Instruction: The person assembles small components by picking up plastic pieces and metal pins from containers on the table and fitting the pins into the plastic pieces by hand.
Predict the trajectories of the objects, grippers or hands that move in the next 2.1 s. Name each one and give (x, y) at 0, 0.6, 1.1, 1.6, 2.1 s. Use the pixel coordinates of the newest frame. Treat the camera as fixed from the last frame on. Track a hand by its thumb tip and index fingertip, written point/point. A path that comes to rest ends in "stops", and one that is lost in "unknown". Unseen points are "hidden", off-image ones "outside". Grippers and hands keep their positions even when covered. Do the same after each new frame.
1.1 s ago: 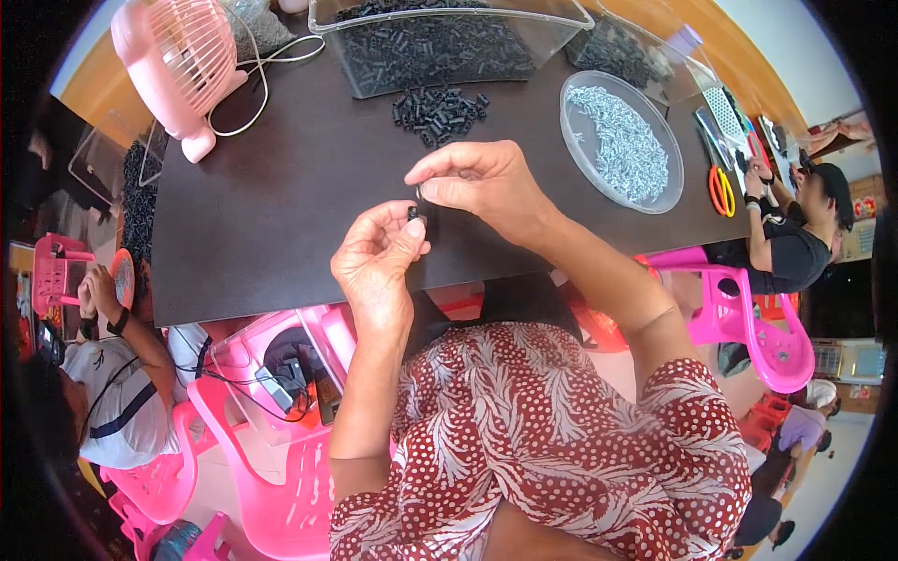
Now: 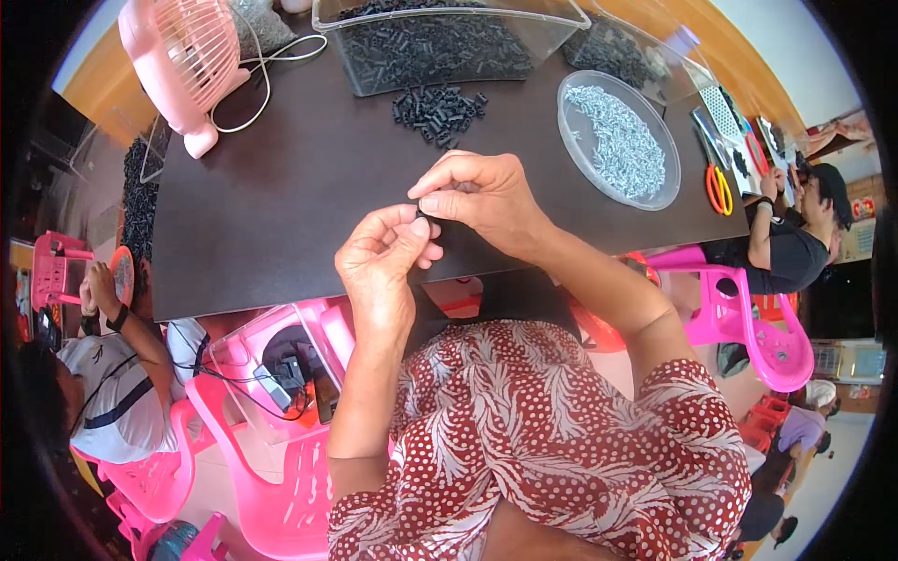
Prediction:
small black plastic piece: (418, 213) (417, 212) (419, 221) (422, 229) (426, 234)
small metal pin: (418, 202) hidden hidden (422, 216) (423, 222)
left hand: (421, 221)/(418, 210) (408, 215)/(411, 213) (410, 214)/(413, 214) (405, 230)/(417, 220) (412, 231)/(424, 227)
right hand: (428, 200)/(421, 196) (436, 220)/(423, 202) (421, 239)/(411, 195) (427, 239)/(417, 199) (431, 245)/(418, 206)

